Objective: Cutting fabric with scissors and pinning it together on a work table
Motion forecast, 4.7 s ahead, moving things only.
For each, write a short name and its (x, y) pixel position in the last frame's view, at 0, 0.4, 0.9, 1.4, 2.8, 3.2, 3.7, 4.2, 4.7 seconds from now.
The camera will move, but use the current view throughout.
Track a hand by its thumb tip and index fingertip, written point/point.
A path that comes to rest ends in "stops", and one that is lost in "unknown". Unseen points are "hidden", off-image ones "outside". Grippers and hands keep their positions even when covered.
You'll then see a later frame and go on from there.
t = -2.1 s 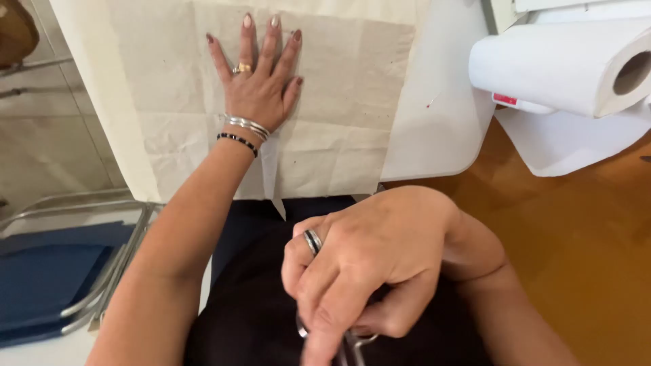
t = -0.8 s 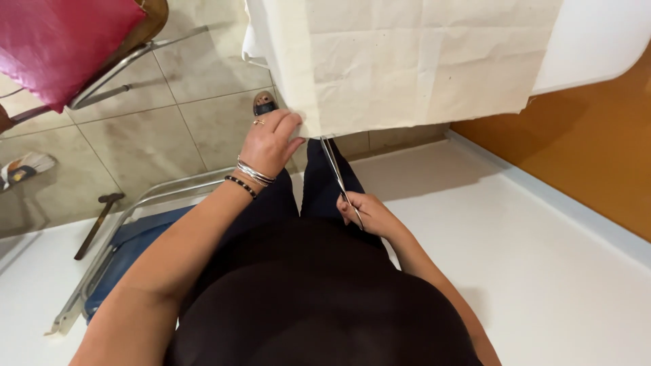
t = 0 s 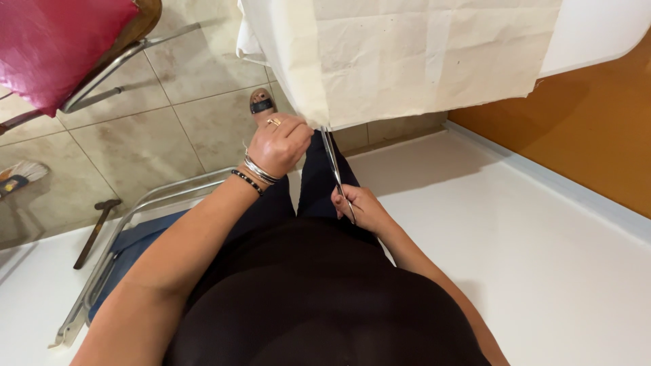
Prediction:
metal scissors: (337, 173) (335, 166) (334, 153) (335, 152) (334, 153) (334, 153) (334, 153) (335, 155) (334, 145)
left hand: (313, 128)/(306, 130) (312, 126)/(318, 120) stops
right hand: (332, 195)/(336, 208) (328, 185)/(330, 194) (324, 173)/(325, 180) (326, 173)/(327, 179) (325, 172)/(326, 180) (326, 171)/(326, 180) (327, 173)/(327, 183) (326, 175)/(330, 187) (326, 163)/(328, 174)

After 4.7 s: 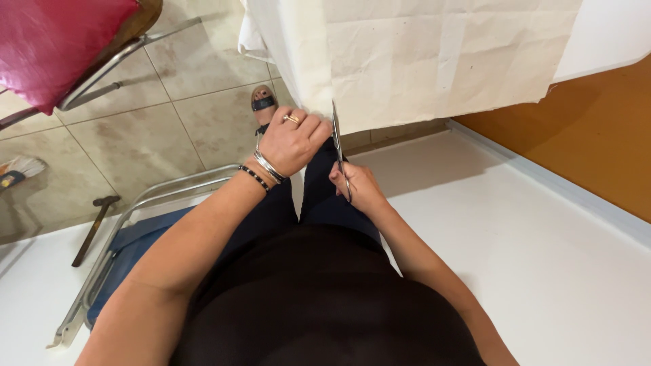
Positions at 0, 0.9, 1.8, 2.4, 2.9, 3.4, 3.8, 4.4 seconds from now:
metal scissors: (339, 150) (336, 135) (336, 122) (334, 118) (333, 107) (333, 93) (335, 75) (333, 49)
cream fabric sheet: (307, 56) (305, 48) outside outside outside outside outside outside
right hand: (331, 169)/(333, 179) (329, 155)/(332, 169) (328, 142)/(334, 162) (327, 138)/(333, 158) (326, 130)/(331, 151) (326, 115)/(332, 138) (324, 97)/(332, 126) (320, 68)/(334, 108)

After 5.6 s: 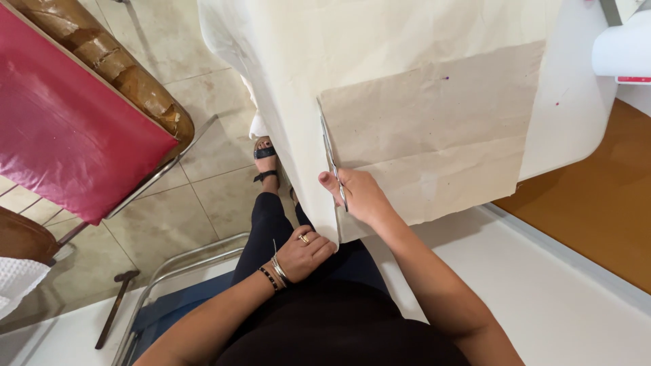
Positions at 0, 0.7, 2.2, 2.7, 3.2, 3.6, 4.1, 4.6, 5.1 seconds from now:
metal scissors: (332, 158) (330, 147) (330, 276) outside (303, 262) (306, 250) (314, 254) (320, 236) (314, 232)
cream fabric sheet: (325, 46) (325, 46) (328, 12) (328, 12) (329, 41) (335, 52) (343, 60) (350, 59) (343, 54)
left hand: (335, 249)/(333, 246) (335, 249)/(333, 246) (335, 282)/(346, 267) (344, 345)/(348, 341) (288, 203)/(324, 201) (332, 206)/(326, 205) (345, 220)/(335, 214) (355, 224)/(347, 220) (332, 224)/(343, 210)
right hand: (318, 174)/(334, 199) (319, 167)/(335, 192) (330, 318)/(340, 304) outside (275, 274)/(270, 277) (280, 255)/(277, 270) (292, 258)/(284, 274) (296, 236)/(288, 248) (287, 232)/(282, 245)

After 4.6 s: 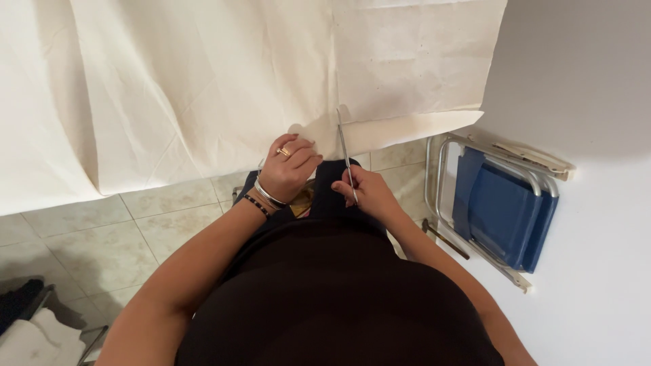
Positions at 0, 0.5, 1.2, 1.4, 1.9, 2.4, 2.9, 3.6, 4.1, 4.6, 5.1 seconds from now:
metal scissors: (347, 159) (346, 157) (344, 155) (345, 153) (344, 149) (345, 148) (345, 140) (345, 134) (344, 129) stops
cream fabric sheet: (198, 89) (198, 84) (198, 90) (199, 93) (196, 96) (194, 97) (194, 97) (194, 92) (188, 85) (167, 64) (167, 64)
left hand: (325, 153)/(319, 157) (332, 154)/(327, 137) (329, 126)/(334, 113) (330, 124)/(334, 116) (331, 125)/(333, 118) (328, 124)/(330, 117) (326, 121)/(327, 117) (323, 118)/(325, 114) (322, 119)/(327, 113) (319, 115)/(322, 109) (264, 45)/outside
right hand: (332, 184)/(344, 188) (330, 185)/(344, 187) (325, 179)/(345, 183) (325, 179)/(343, 184) (323, 174)/(342, 177) (325, 175)/(341, 181) (328, 165)/(340, 170) (328, 158)/(338, 166) (328, 152)/(338, 161) (329, 145)/(339, 155) (327, 148)/(343, 159)

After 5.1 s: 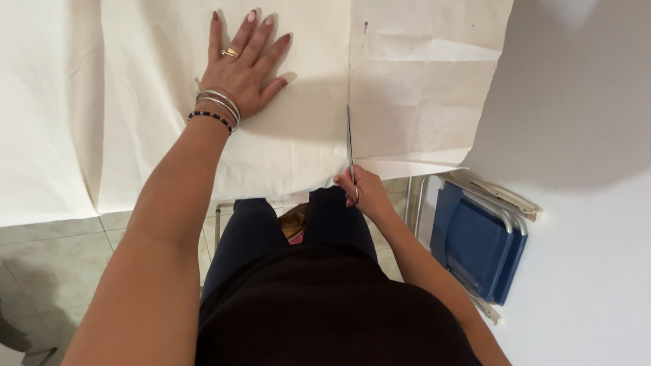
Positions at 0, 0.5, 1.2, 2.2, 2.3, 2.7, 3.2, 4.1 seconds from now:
metal scissors: (351, 156) (351, 147) (352, 132) (352, 114) (352, 114) (352, 98) (353, 79) (351, 66)
right hand: (334, 177)/(347, 187) (337, 166)/(347, 178) (336, 150)/(347, 164) (337, 137)/(348, 149) (338, 135)/(347, 148) (336, 118)/(344, 135) (337, 100)/(344, 118) (333, 86)/(343, 107)

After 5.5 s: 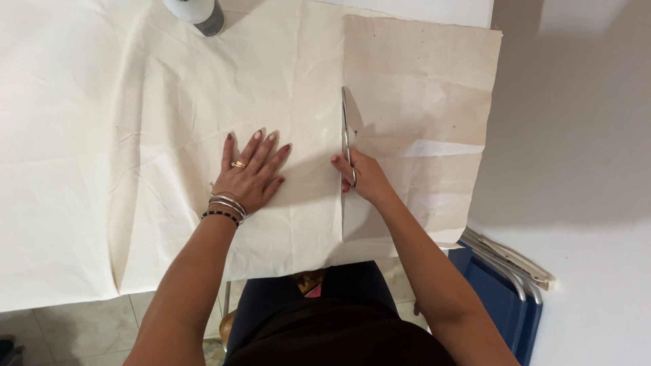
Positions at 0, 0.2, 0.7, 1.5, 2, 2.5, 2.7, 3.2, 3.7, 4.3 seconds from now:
metal scissors: (347, 138) (346, 132) (346, 121) (347, 108) (347, 96) (347, 82) (347, 79) (347, 65) (348, 57) (521, 204)
right hand: (331, 155)/(339, 172) (330, 148)/(338, 166) (332, 137)/(338, 156) (331, 123)/(341, 144) (330, 111)/(342, 133) (330, 93)/(341, 120) (330, 90)/(342, 118) (329, 76)/(342, 107) (329, 76)/(337, 97) (482, 212)/(495, 211)

